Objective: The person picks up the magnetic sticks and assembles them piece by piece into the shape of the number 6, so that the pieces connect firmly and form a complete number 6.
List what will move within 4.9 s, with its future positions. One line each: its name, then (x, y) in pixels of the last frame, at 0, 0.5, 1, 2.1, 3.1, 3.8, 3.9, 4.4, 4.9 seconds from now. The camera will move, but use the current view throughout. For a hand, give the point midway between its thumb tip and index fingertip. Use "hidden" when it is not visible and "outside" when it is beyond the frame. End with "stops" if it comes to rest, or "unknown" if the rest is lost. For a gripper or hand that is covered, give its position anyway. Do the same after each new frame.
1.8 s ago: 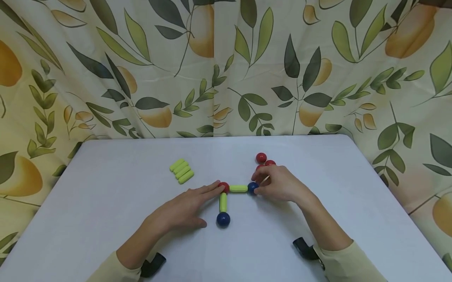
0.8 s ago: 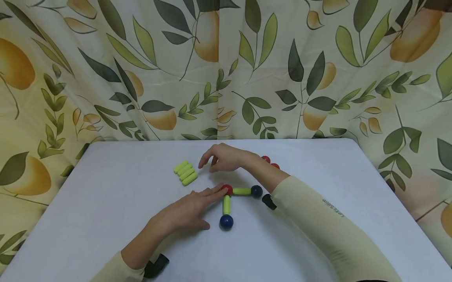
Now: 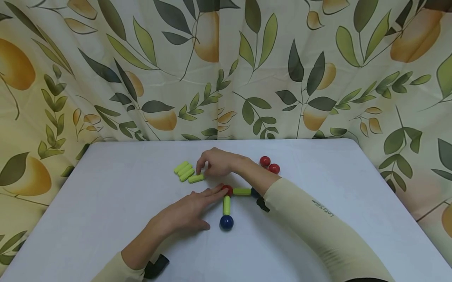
lime green magnetic stick: (196, 179) (199, 177) (208, 172) (248, 224) (248, 243) (234, 248) (233, 246) (228, 245) (225, 244)
right hand: (209, 174) (209, 176) (218, 171) (260, 223) (255, 239) (242, 248) (241, 247) (236, 248) (233, 246)

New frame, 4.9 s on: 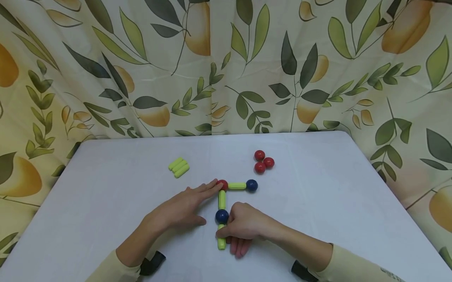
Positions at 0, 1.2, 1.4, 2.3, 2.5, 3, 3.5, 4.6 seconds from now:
red magnetic ball: (269, 163) (269, 163) (269, 163) (270, 164) (272, 165) (276, 170) (277, 177) (259, 211)
right hand: (229, 239) (246, 198) (255, 186) (278, 169) (279, 168) (284, 172) (280, 176) (264, 211)

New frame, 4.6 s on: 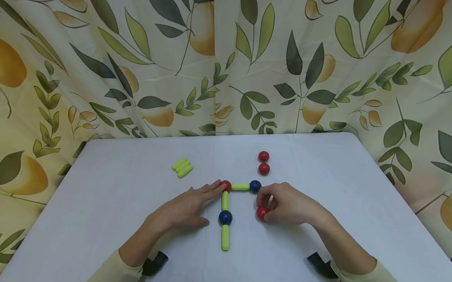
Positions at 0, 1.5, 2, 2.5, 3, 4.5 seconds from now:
red magnetic ball: (263, 213) (234, 254) (228, 261) (228, 259) (227, 258) (224, 258)
right hand: (268, 213) (239, 255) (235, 262) (232, 258) (232, 257) (230, 234)

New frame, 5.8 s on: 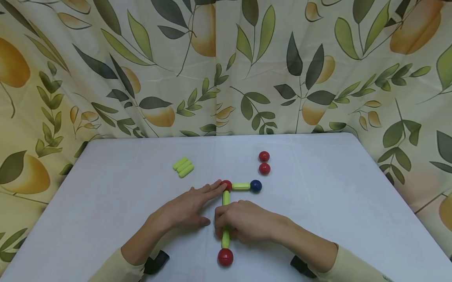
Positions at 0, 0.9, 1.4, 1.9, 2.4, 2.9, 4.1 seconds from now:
lime green magnetic stick: (186, 171) (186, 171) (186, 171) (186, 171) (186, 171) (189, 170) (219, 162)
right hand: (231, 239) (235, 225) (257, 192) (236, 168) (213, 163) (205, 166) (231, 161)

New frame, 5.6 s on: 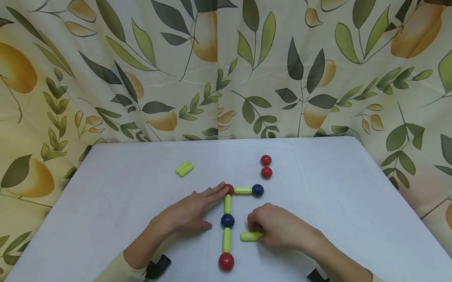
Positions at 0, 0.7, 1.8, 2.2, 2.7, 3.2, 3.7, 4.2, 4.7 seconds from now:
lime green magnetic stick: (251, 237) (252, 246) (248, 255) stops
right hand: (261, 237) (264, 246) (260, 254) (259, 256) (257, 257) (257, 258) (261, 231) (276, 190) (244, 166)

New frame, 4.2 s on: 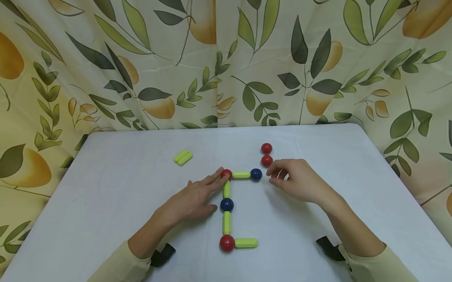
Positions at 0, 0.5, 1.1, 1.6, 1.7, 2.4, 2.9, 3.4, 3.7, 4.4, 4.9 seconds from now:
lime green magnetic stick: (185, 159) (185, 159) (185, 159) (185, 159) (186, 159) (195, 156) (209, 150) (230, 168) (248, 192) (263, 219) (256, 212)
right hand: (277, 178) (244, 155) (206, 151) (201, 154) (201, 155) (205, 154) (220, 149) (241, 169) (259, 192) (275, 218) (265, 212)

